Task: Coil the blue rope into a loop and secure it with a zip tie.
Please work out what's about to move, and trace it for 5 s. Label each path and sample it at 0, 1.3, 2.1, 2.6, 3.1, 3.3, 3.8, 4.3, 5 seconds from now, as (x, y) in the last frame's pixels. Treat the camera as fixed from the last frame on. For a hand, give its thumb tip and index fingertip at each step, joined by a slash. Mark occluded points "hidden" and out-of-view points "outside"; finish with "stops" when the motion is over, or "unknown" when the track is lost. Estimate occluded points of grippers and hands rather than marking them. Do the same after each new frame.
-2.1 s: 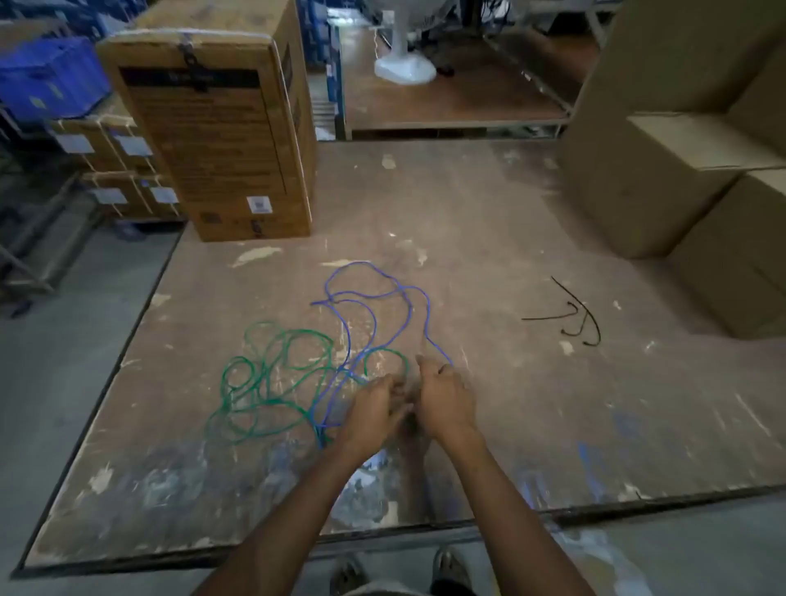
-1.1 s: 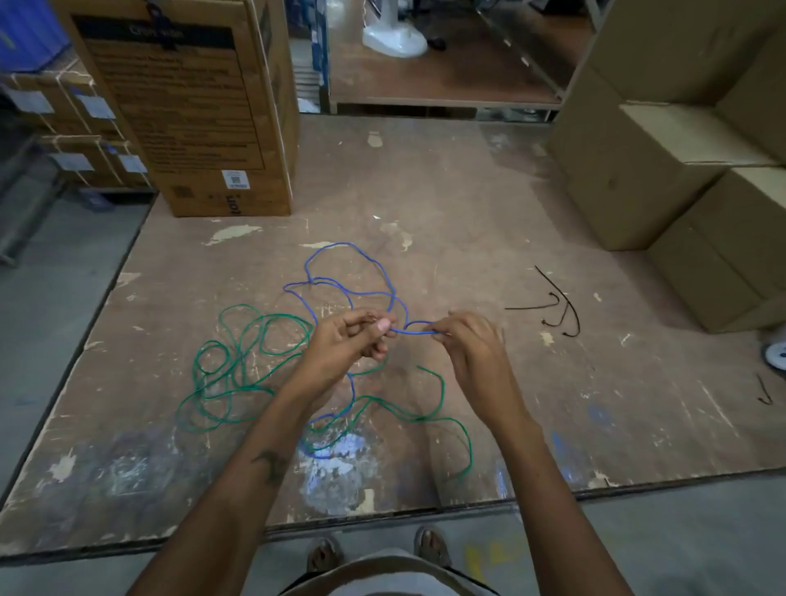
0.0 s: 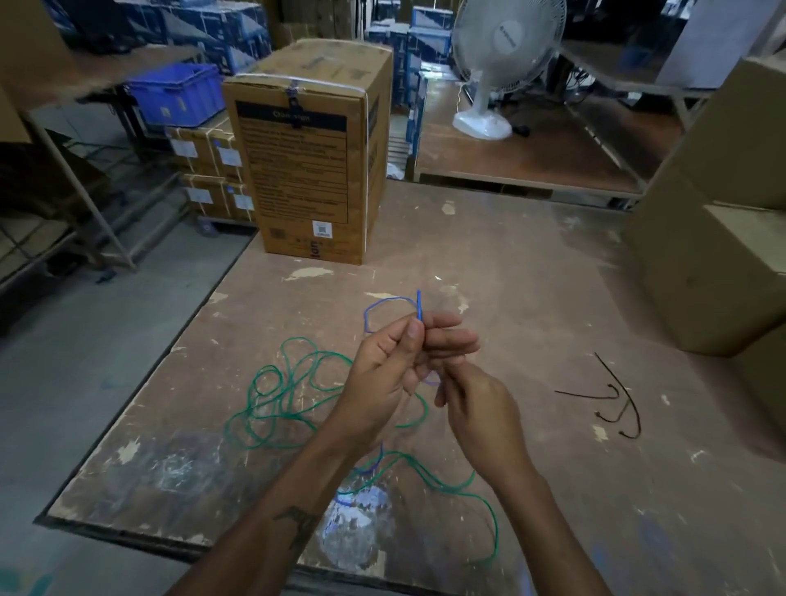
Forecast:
blue rope: (411, 332) (455, 341) (440, 327) (468, 331) (459, 298) (460, 267) (437, 276) (466, 295) (439, 238)
left hand: (413, 322)/(455, 319) (452, 319)/(485, 333) (444, 280)/(461, 270) (461, 322)/(479, 352) (453, 260)/(487, 256) (457, 233)/(488, 229) (441, 252)/(452, 230) (448, 287)/(479, 301) (416, 182)/(466, 181)
right hand: (448, 377)/(435, 380) (487, 293)/(484, 291) (484, 356)/(464, 360) (502, 277)/(503, 285) (466, 319)/(449, 312) (429, 343)/(426, 342) (458, 344)/(441, 337) (526, 221)/(523, 228) (445, 363)/(430, 356)

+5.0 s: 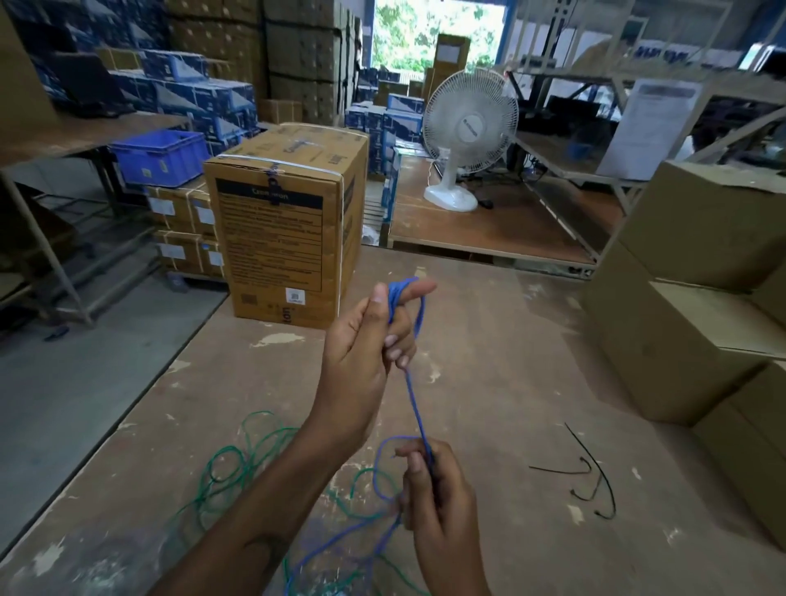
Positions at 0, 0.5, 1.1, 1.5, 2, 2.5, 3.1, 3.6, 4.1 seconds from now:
blue rope: (407, 326) (399, 365) (451, 385) (409, 340) (474, 379) (463, 437) (411, 334) (392, 361) (444, 387)
left hand: (382, 284)/(429, 282) (397, 343)/(407, 366) (442, 384)/(477, 394) (397, 307)/(426, 292) (456, 364)/(466, 394) (440, 400)/(476, 431) (363, 298)/(418, 284) (394, 343)/(416, 338) (444, 390)/(436, 396)
right hand: (413, 456)/(397, 447) (476, 476)/(452, 473) (476, 363)/(466, 390) (441, 470)/(430, 486) (540, 365)/(543, 366) (495, 398)/(503, 446) (503, 478)/(457, 444) (466, 446)/(433, 451) (509, 438)/(506, 476)

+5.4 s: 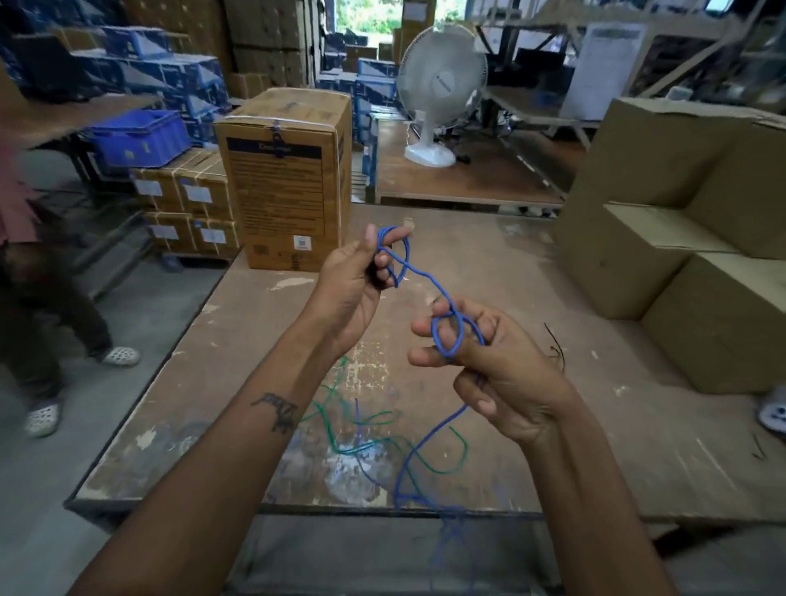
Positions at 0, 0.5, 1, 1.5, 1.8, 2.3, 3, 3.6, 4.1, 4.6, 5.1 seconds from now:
blue rope: (395, 261) (367, 271) (388, 299) (391, 314) (399, 315) (393, 314) (433, 321) (431, 272) (430, 324) (406, 272) (444, 281)
left hand: (370, 228)/(402, 233) (351, 235)/(383, 242) (374, 282)/(405, 294) (376, 290)/(406, 298) (382, 290)/(407, 292) (373, 287)/(396, 290) (415, 306)/(444, 325) (431, 283)/(439, 290) (416, 317)/(436, 347) (397, 261)/(424, 270) (436, 282)/(431, 313)
right hand: (435, 333)/(429, 318) (440, 377)/(417, 404) (496, 328)/(531, 305) (453, 361)/(432, 326) (411, 341)/(400, 335) (408, 388)/(394, 381) (448, 295)/(447, 297) (444, 362)/(427, 350) (521, 238)/(504, 247) (423, 345)/(416, 356) (495, 298)/(473, 313)

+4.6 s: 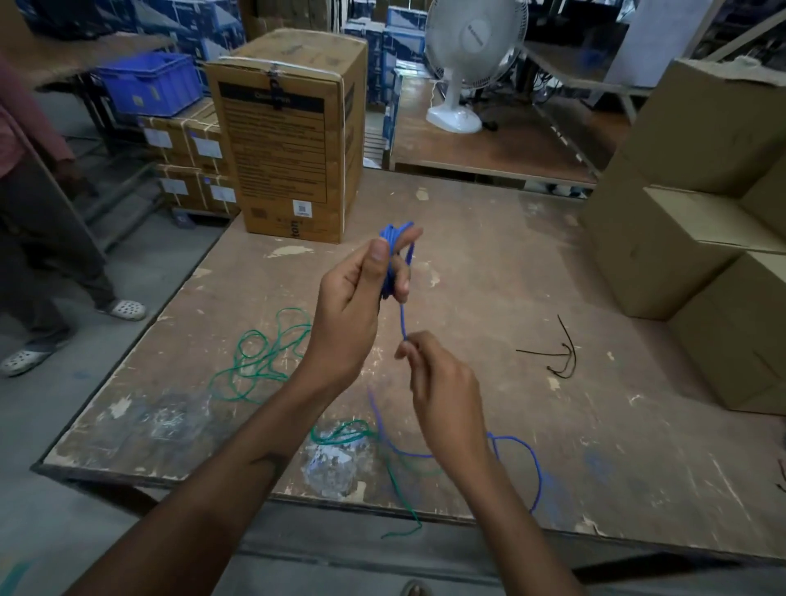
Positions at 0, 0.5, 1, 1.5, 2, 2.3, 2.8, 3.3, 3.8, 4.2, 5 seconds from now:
blue rope: (394, 258) (437, 274) (437, 302) (406, 266) (428, 321) (408, 376) (406, 334) (442, 340) (448, 299) (479, 283) (397, 223)
left hand: (380, 246)/(416, 258) (429, 274)/(420, 310) (414, 279)/(456, 300) (396, 249)/(426, 245) (439, 318)/(420, 340) (416, 357)/(415, 395) (394, 306)/(423, 332) (440, 305)/(450, 343) (436, 268)/(463, 296) (459, 245)/(499, 259) (366, 198)/(399, 199)
right hand: (410, 345)/(401, 356) (496, 304)/(467, 319) (456, 289)/(441, 294) (419, 353)/(417, 357) (458, 365)/(456, 368) (456, 344)/(468, 346) (454, 352)/(456, 342) (496, 308)/(476, 280) (497, 295)/(494, 293) (523, 291)/(510, 278) (425, 284)/(431, 317)

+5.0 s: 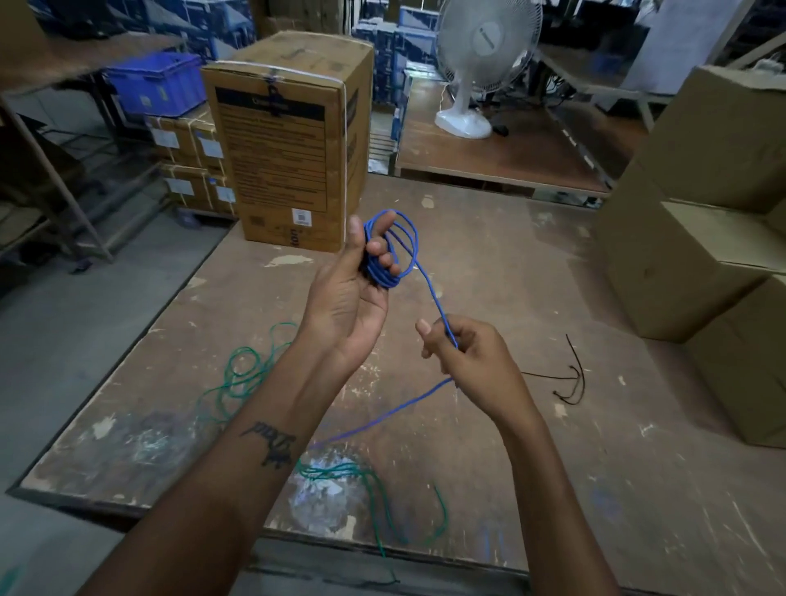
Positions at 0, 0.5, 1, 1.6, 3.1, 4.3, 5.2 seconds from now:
blue rope: (391, 251) (377, 241) (423, 273) (427, 342) (425, 271) (453, 290) (410, 227)
left hand: (357, 224)/(394, 224) (376, 219)/(389, 217) (433, 290)/(422, 294) (440, 360)/(410, 363) (406, 232)/(432, 260) (448, 254)/(465, 288) (402, 213)/(415, 208)
right hand: (421, 317)/(426, 353) (425, 319)/(424, 328) (462, 300)/(422, 332) (478, 289)/(481, 291) (507, 310)/(490, 308) (514, 317)/(507, 310) (443, 363)/(450, 337)

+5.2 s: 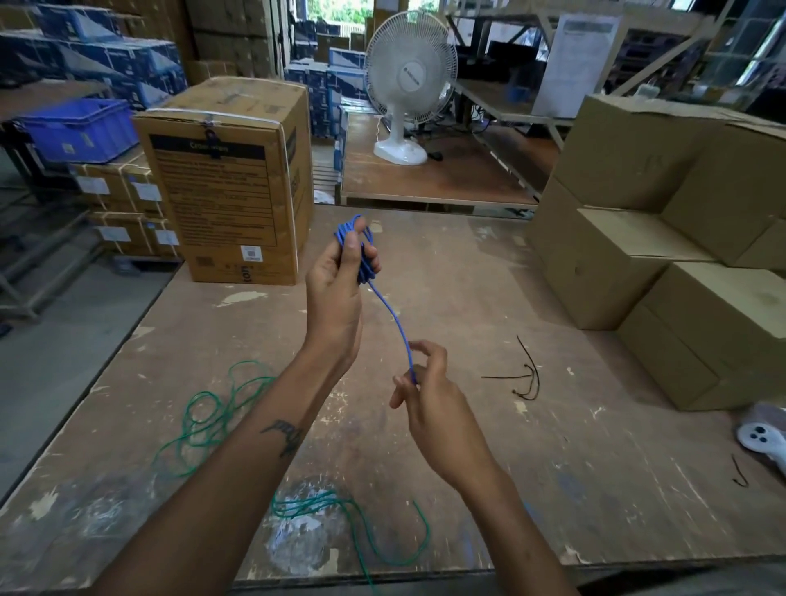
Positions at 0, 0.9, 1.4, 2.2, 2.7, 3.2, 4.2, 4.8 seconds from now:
blue rope: (357, 252) (415, 345) (389, 276) (424, 349) (427, 330) (447, 346) (448, 350) (425, 343)
left hand: (349, 240)/(360, 235) (402, 331)/(420, 371) (396, 285)/(399, 306) (410, 331)/(443, 356) (405, 301)/(432, 325) (427, 312)/(436, 346) (439, 312)/(455, 331) (416, 312)/(438, 339)
right hand: (404, 375)/(407, 350) (448, 303)/(433, 297) (409, 369)/(392, 369) (449, 326)/(438, 318) (436, 363)/(415, 340) (452, 353)/(432, 348) (469, 354)/(453, 330) (444, 351)/(440, 328)

